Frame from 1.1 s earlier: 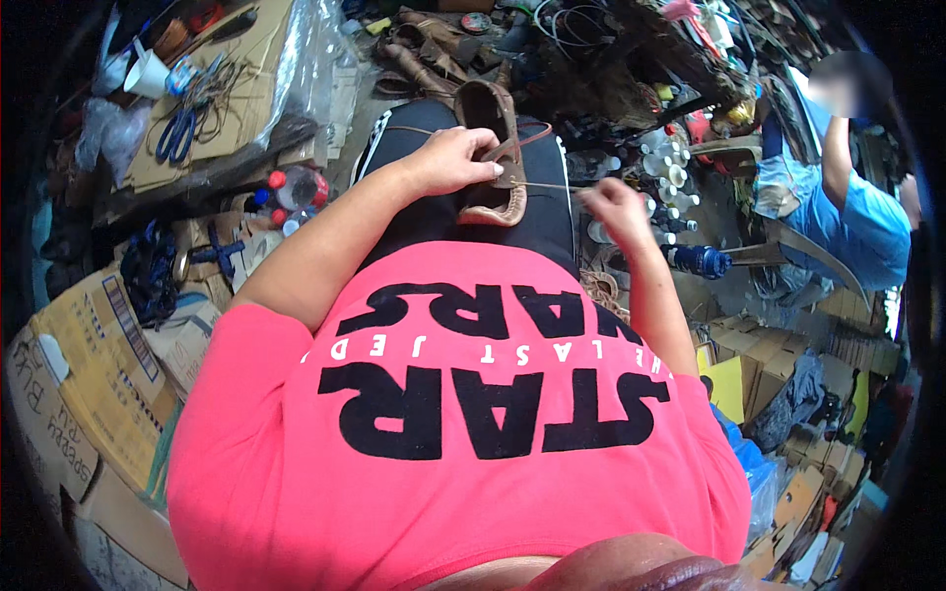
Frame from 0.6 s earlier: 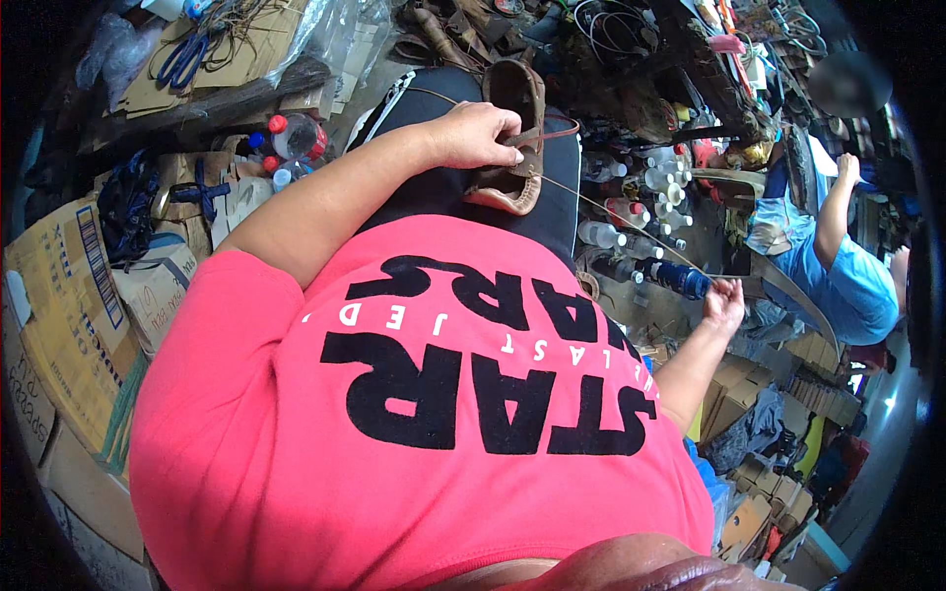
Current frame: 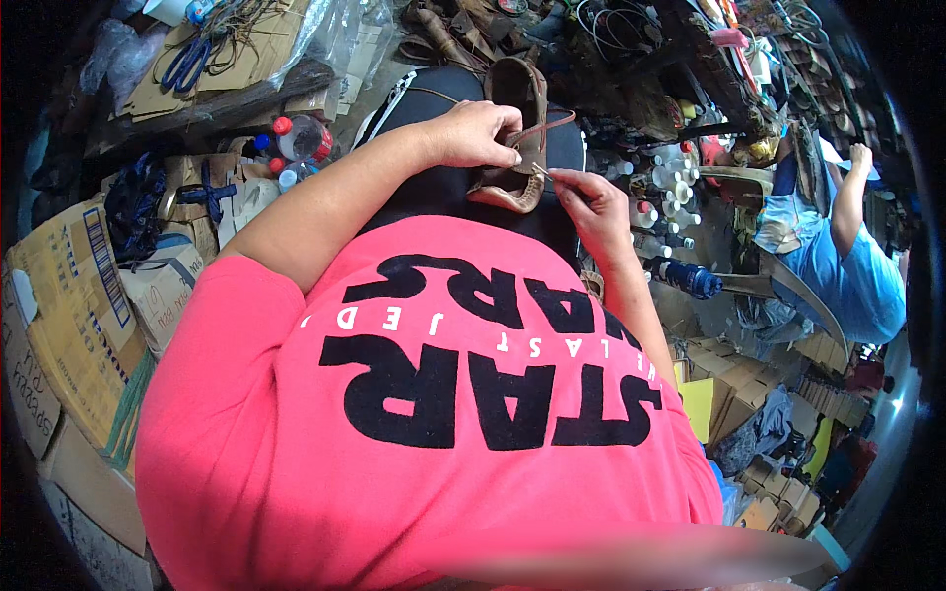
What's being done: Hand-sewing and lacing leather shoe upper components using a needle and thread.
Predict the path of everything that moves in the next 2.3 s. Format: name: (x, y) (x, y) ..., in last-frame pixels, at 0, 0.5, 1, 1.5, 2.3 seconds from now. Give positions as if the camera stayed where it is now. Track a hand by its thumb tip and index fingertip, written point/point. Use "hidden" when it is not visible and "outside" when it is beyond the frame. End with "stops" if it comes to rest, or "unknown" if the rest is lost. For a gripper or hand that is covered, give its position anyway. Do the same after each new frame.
brown leather shoe: (516, 137) (517, 137) (519, 136) (516, 131) (526, 154)
needle with tan thread: (544, 171) (542, 168) (542, 167) (476, 115) (584, 144)
left hand: (513, 160)/(505, 141) (506, 165)/(528, 149) (522, 162)/(530, 151) (438, 100)/(446, 100) (550, 132)/(560, 97)
right hand: (561, 189)/(557, 174) (558, 186)/(552, 173) (541, 179)/(557, 157) (548, 175)/(561, 143) (626, 162)/(623, 145)

